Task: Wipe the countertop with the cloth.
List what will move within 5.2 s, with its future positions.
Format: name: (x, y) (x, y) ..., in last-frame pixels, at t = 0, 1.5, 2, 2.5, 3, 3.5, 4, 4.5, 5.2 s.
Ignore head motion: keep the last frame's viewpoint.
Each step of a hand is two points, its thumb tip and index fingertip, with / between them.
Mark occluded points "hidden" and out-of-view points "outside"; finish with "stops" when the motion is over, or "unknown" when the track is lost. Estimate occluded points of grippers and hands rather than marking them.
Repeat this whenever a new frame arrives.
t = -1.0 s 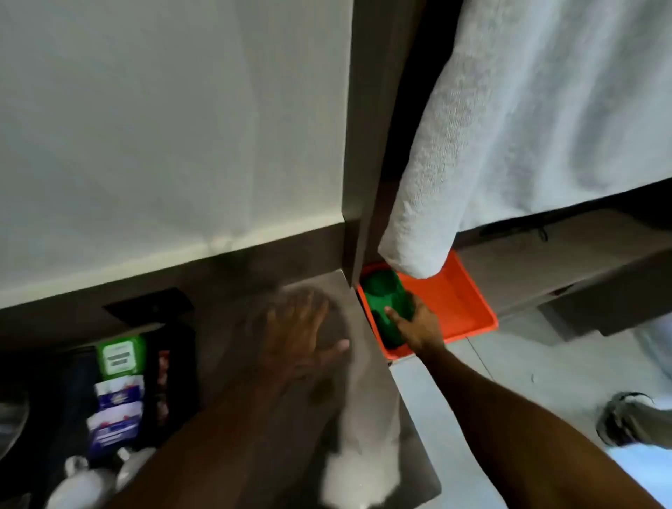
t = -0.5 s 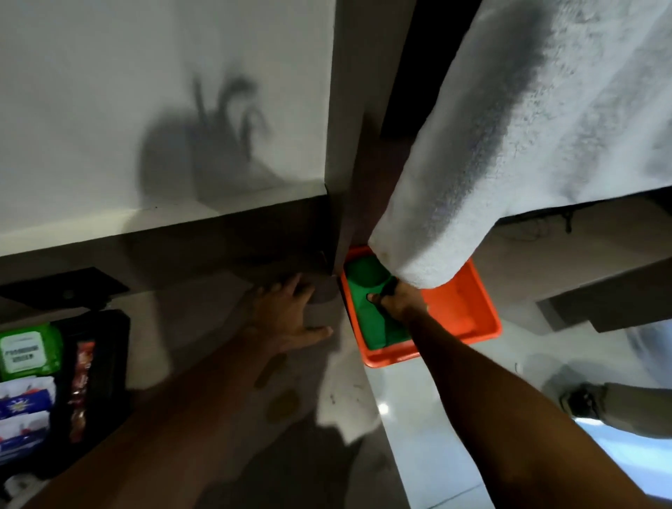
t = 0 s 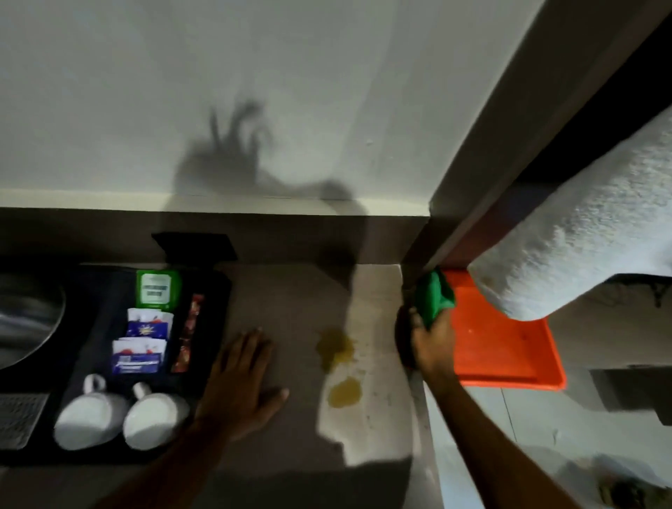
green cloth: (433, 297) (368, 341) (367, 332) (339, 407) outside (328, 483) (307, 300) (354, 344) outside
left hand: (282, 391)/(269, 348) (286, 418)/(268, 357) (283, 416)/(264, 358) (278, 495)/(259, 418) (249, 468)/(243, 421) (250, 465)/(246, 421) (265, 364)/(255, 331) (266, 353)/(258, 319) (310, 397)/(304, 334)
right hand: (413, 309)/(421, 312) (340, 357)/(340, 326) (333, 330)/(345, 304) (299, 415)/(310, 380) outside/(299, 490) (277, 492)/(293, 447) (270, 306)/(277, 282) (320, 362)/(325, 331) outside

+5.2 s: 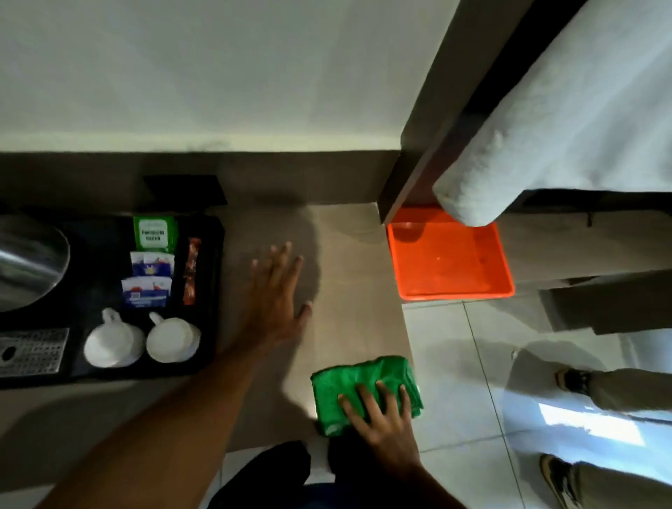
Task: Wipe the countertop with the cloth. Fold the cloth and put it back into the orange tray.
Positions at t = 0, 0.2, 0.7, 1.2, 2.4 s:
green cloth: (365, 392) (366, 391) (400, 314) (389, 299) (377, 294)
left hand: (307, 308)/(297, 258) (337, 299)/(322, 247) (402, 266)/(385, 215) (381, 255)/(351, 221) (357, 275)/(361, 270)
right hand: (350, 428)/(344, 401) (362, 423)/(352, 410) (423, 297)/(410, 276) (385, 278)/(391, 268) (386, 272)/(401, 248)

